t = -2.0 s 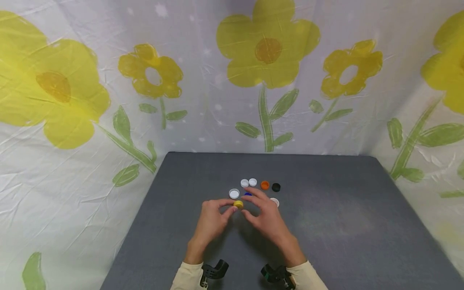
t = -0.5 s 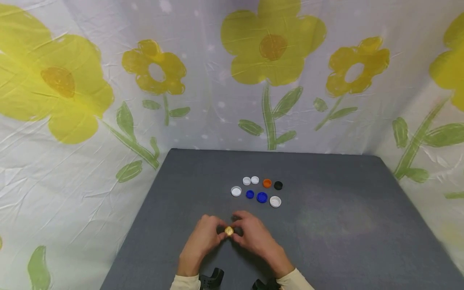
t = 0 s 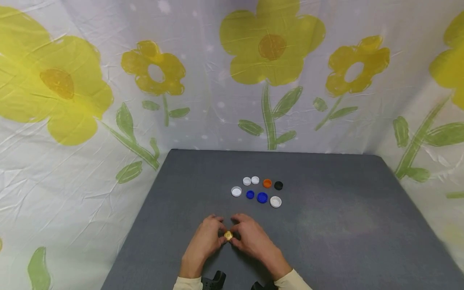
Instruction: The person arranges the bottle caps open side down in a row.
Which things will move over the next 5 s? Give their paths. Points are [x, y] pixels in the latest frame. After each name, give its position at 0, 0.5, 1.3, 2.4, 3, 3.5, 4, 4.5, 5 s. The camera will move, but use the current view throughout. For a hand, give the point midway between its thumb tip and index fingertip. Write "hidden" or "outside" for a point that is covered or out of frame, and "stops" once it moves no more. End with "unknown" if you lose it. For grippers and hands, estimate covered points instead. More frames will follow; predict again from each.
large translucent white bottle cap: [236, 192] [236, 192] [236, 192] [237, 190] [239, 192] [242, 198] [243, 207] [246, 212] [247, 211]
left hand: [223, 235] [220, 211] [227, 189] [230, 190] [232, 192] [234, 199] [236, 208] [238, 211] [241, 209]
right hand: [226, 235] [234, 213] [239, 187] [237, 192] [238, 192] [240, 198] [242, 206] [244, 212] [246, 211]

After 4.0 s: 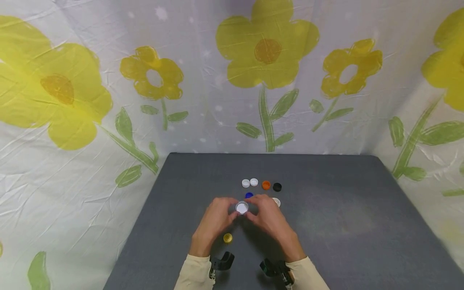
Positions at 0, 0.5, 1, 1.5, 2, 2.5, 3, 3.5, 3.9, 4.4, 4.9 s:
large translucent white bottle cap: [241, 208] [245, 213] [246, 212] [246, 205] [245, 204] [247, 205] [246, 215] [245, 229] [244, 234] stops
left hand: [235, 209] [237, 213] [239, 210] [237, 205] [237, 206] [238, 203] [241, 217] [240, 229] [238, 234] [237, 235] [234, 208]
right hand: [241, 208] [243, 213] [245, 212] [247, 204] [244, 206] [245, 206] [245, 216] [243, 228] [242, 233] [241, 234] [249, 207]

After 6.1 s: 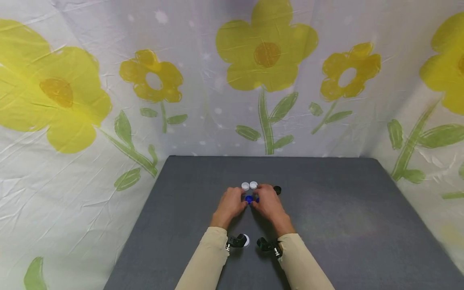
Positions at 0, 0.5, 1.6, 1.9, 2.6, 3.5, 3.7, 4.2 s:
small blue bottle cap: [249, 199] [249, 199] [253, 205] [255, 210] [259, 218] [255, 210] [255, 211] [259, 214]
left hand: [242, 197] [243, 200] [248, 204] [249, 210] [250, 216] [249, 212] [249, 213] [253, 213]
right hand: [248, 198] [247, 199] [252, 205] [252, 211] [256, 218] [256, 210] stops

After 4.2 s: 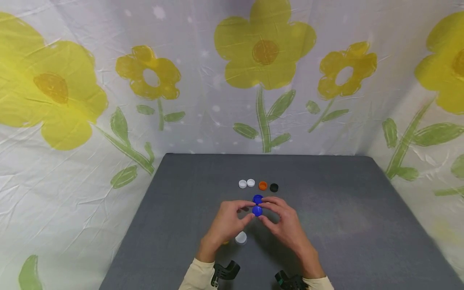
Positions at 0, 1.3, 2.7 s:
small blue bottle cap: [257, 211] [256, 237] [256, 240]
left hand: [251, 211] [250, 238] [251, 196]
right hand: [254, 211] [255, 236] [261, 196]

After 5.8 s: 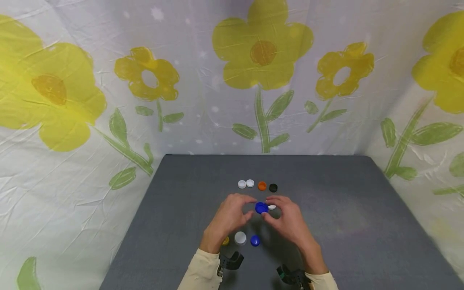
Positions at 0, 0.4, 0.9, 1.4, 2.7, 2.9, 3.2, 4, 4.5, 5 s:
large blue bottle cap: [261, 208] [260, 207] [258, 202] [256, 201] [269, 211] [272, 216] [275, 222] [276, 232] [276, 235] [276, 239]
left hand: [251, 207] [254, 206] [250, 203] [249, 203] [262, 212] [265, 216] [268, 222] [270, 232] [269, 235] [267, 235]
right hand: [259, 209] [259, 208] [261, 203] [257, 202] [265, 213] [269, 217] [272, 222] [274, 233] [273, 234] [273, 238]

